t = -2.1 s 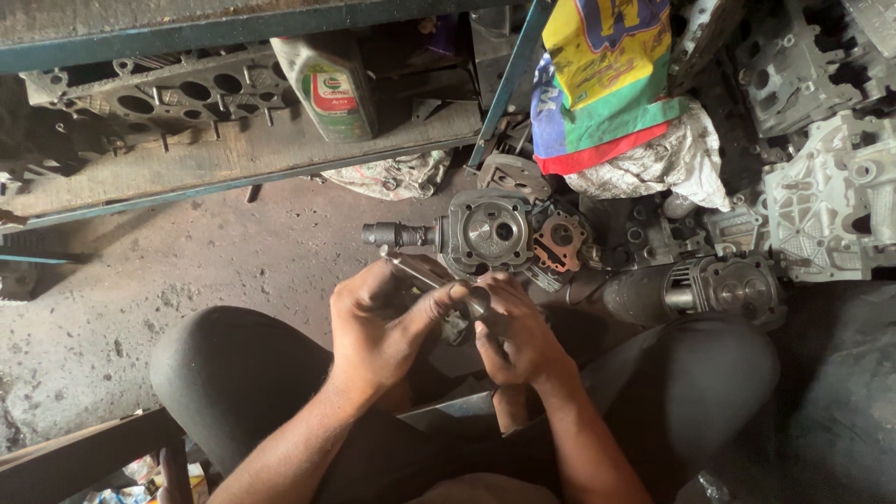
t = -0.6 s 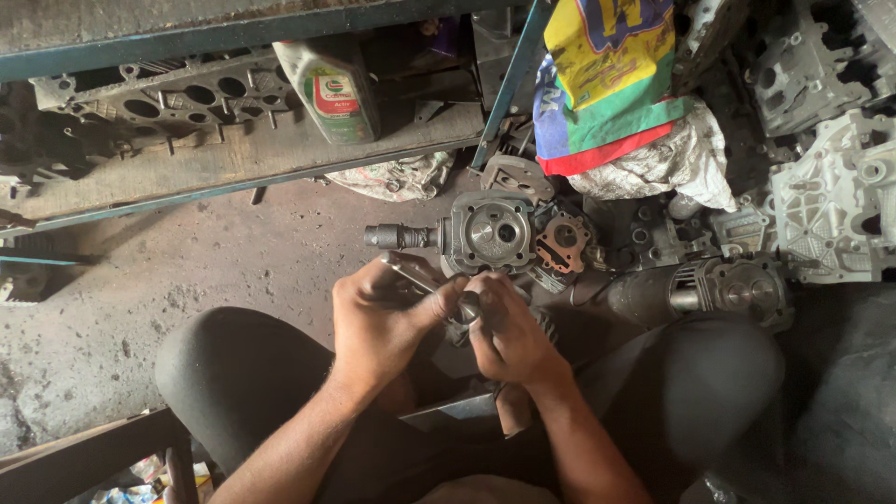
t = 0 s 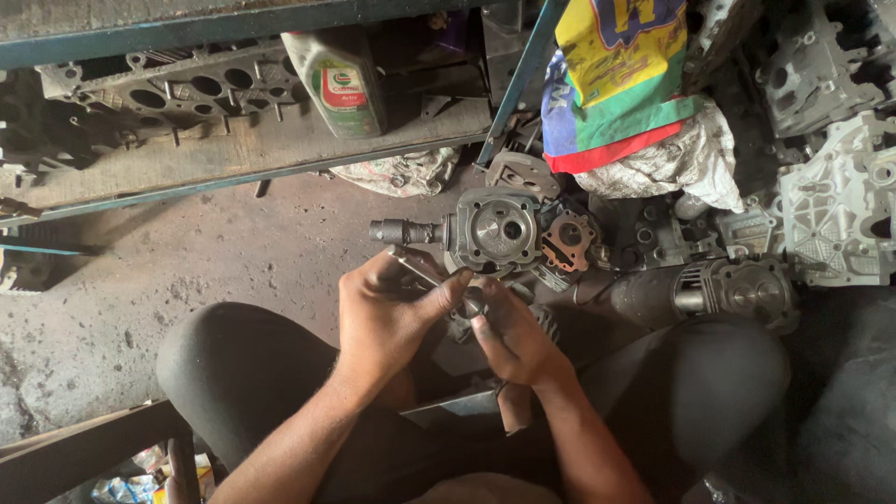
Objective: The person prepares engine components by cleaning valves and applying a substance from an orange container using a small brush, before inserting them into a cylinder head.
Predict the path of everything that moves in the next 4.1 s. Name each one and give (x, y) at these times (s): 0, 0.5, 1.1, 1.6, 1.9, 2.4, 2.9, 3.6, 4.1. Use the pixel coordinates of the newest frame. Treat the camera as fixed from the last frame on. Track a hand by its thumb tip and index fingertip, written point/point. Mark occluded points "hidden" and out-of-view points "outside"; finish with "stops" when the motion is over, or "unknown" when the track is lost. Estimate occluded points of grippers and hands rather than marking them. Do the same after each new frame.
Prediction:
metal engine valve: (431, 279) (434, 278) (430, 278) (426, 268) (432, 272) (439, 271) (424, 262) (329, 191) (315, 179)
left hand: (460, 282)/(445, 278) (461, 277)/(446, 278) (460, 280)/(445, 278) (452, 267)/(436, 275) (458, 276)/(447, 272) (456, 283)/(458, 268) (439, 278)/(441, 260) (352, 186)/(352, 197) (335, 175)/(337, 183)
right hand: (479, 321)/(464, 300) (468, 351)/(448, 320) (467, 332)/(482, 263) (489, 318)/(488, 296) (478, 334)/(460, 296) (490, 358)/(503, 288) (480, 339)/(465, 330) (409, 307)/(398, 285) (383, 301)/(387, 260)

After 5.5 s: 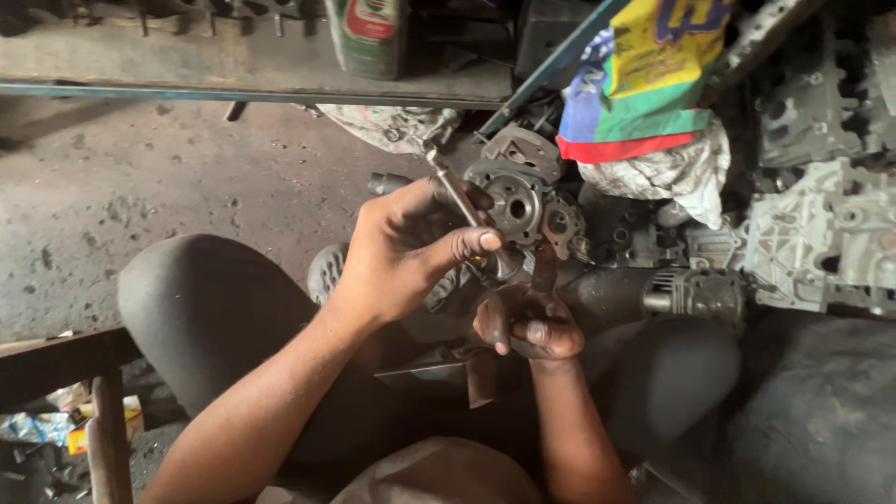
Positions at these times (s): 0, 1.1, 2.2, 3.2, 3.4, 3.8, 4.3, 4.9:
metal engine valve: (469, 210) (492, 234) (540, 282) (563, 216) (564, 216) (556, 214) (537, 215) (537, 215)
left hand: (491, 241)/(487, 213) (487, 250)/(496, 227) (504, 287)/(544, 272) (476, 206)/(470, 171) (479, 208)/(473, 173) (481, 206)/(474, 171) (482, 209)/(476, 174) (476, 213)/(472, 177)
right hand: (531, 335)/(547, 238) (543, 343)/(535, 252) (537, 273)/(565, 208) (545, 222)/(580, 206) (551, 222)/(592, 205) (537, 247)/(585, 208) (544, 250)/(590, 206) (433, 327)/(417, 300)

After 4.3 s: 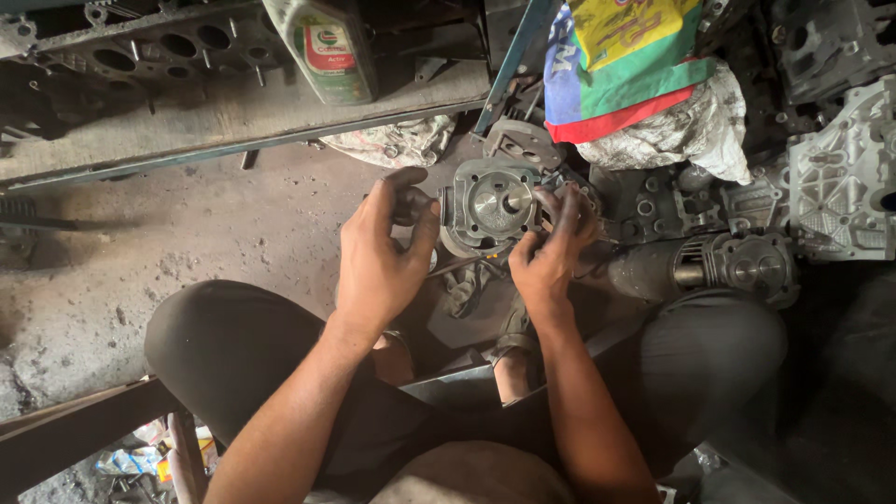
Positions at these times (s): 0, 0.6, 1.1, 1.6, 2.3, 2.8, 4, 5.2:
dark grey rag: (466, 286) (466, 286) (460, 286) (444, 310) (456, 262) (426, 337) (454, 257) (457, 265)
left hand: (435, 208)/(421, 175) (430, 214)/(418, 179) (425, 209)/(410, 172) (414, 208)/(401, 181) (435, 219)/(447, 222) (439, 252)/(455, 261) (421, 197)/(410, 177) (440, 211)/(453, 215)
right hand: (535, 237)/(571, 184) (451, 328)/(433, 304) (454, 308)/(459, 288) (460, 329)/(463, 313) (505, 294)/(490, 219) (434, 369)/(419, 347) (471, 262)/(467, 236) (453, 284)/(448, 269)

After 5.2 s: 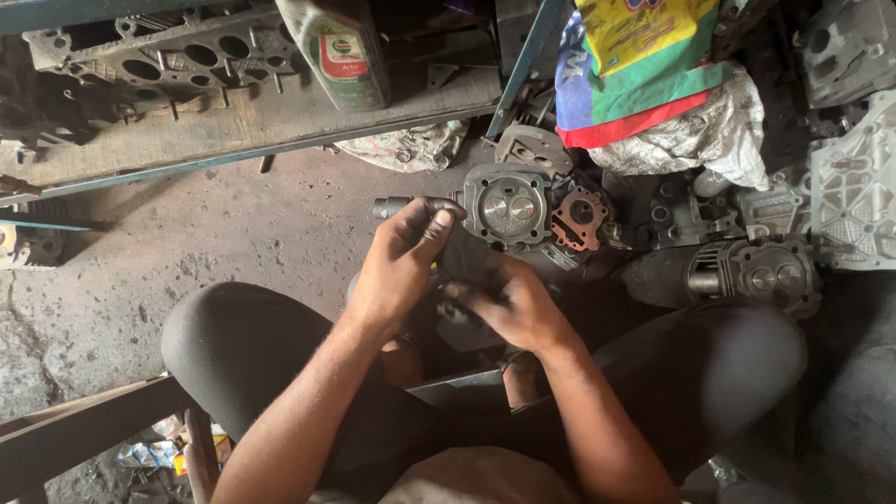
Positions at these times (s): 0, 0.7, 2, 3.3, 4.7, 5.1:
dark grey rag: (459, 273) (437, 276) (473, 301) hidden (502, 293) (513, 314)
left hand: (447, 218)/(460, 222) (437, 205)/(405, 202) (481, 306)/(473, 275) (490, 302)/(483, 261) (505, 321)/(509, 286) (524, 338)/(506, 301)
right hand: (460, 290)/(455, 274) (447, 304)/(439, 278) (541, 240)/(524, 214) (546, 253)/(530, 228) (521, 245)/(529, 229) (526, 242)/(523, 212)

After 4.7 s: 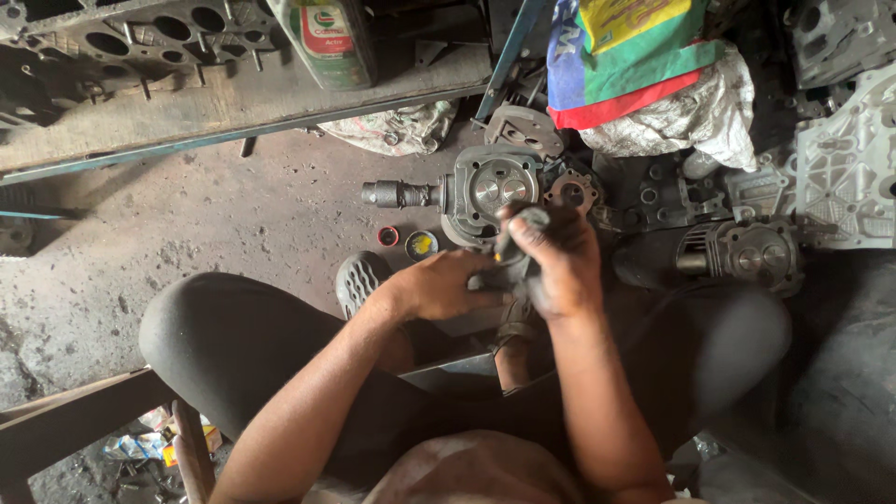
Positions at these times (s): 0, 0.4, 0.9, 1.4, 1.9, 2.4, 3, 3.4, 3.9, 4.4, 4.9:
dark grey rag: (501, 277) (511, 298) (492, 297) (487, 290) (491, 264) (458, 248) (370, 217) (394, 184) (374, 171) (379, 176) (479, 195)
lapping stick with orange suction cup: (479, 262) (479, 262) (479, 262) (479, 262) (479, 262) (479, 262) (479, 262) (460, 290) (440, 319) (458, 245) (513, 260)
left hand: (504, 305)/(507, 270) (522, 321)/(503, 285) (502, 320)/(491, 285) (480, 305)/(472, 285) (488, 274)/(508, 243) (448, 197)/(442, 218) (377, 151)/(361, 169) (380, 162)/(373, 143) (402, 167)/(363, 163) (360, 161)/(359, 172) (482, 234)/(470, 191)
right hand: (521, 227)/(529, 211) (523, 226)/(520, 195) (526, 242)/(529, 216) (512, 245)/(520, 225) (496, 261)/(484, 261) (444, 290)/(444, 265) (425, 281)/(435, 274) (469, 278)/(477, 268) (444, 281)/(444, 273) (468, 227)/(475, 214) (501, 225)/(504, 202)

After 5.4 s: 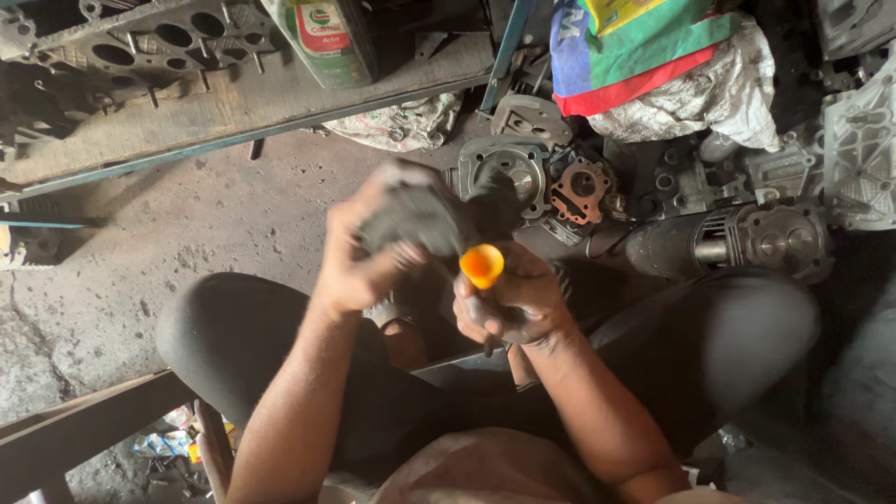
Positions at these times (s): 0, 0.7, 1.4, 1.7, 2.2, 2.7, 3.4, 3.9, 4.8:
dark grey rag: (431, 217) (445, 204) (431, 208) (435, 207) (441, 213) (458, 209) (440, 201) (446, 220) (442, 219)
lapping stick with orange suction cup: (487, 301) (480, 290) (467, 281) (474, 278) (532, 262) (518, 253) (463, 307) (497, 285) (557, 274)
left hand: (426, 248)/(432, 193) (439, 233)/(451, 177) (438, 237)/(426, 204) (440, 236)/(437, 204) (457, 232)/(439, 208) (476, 238)/(466, 183) (455, 239)/(460, 190) (440, 242)/(451, 204) (456, 242)/(452, 204)
right hand: (505, 281)/(473, 285) (488, 223)/(462, 220) (471, 237)/(441, 238) (482, 255)/(471, 238) (500, 251)/(482, 219) (498, 241)/(495, 211) (498, 245)/(462, 261) (484, 247)/(466, 257) (497, 256)/(493, 221)

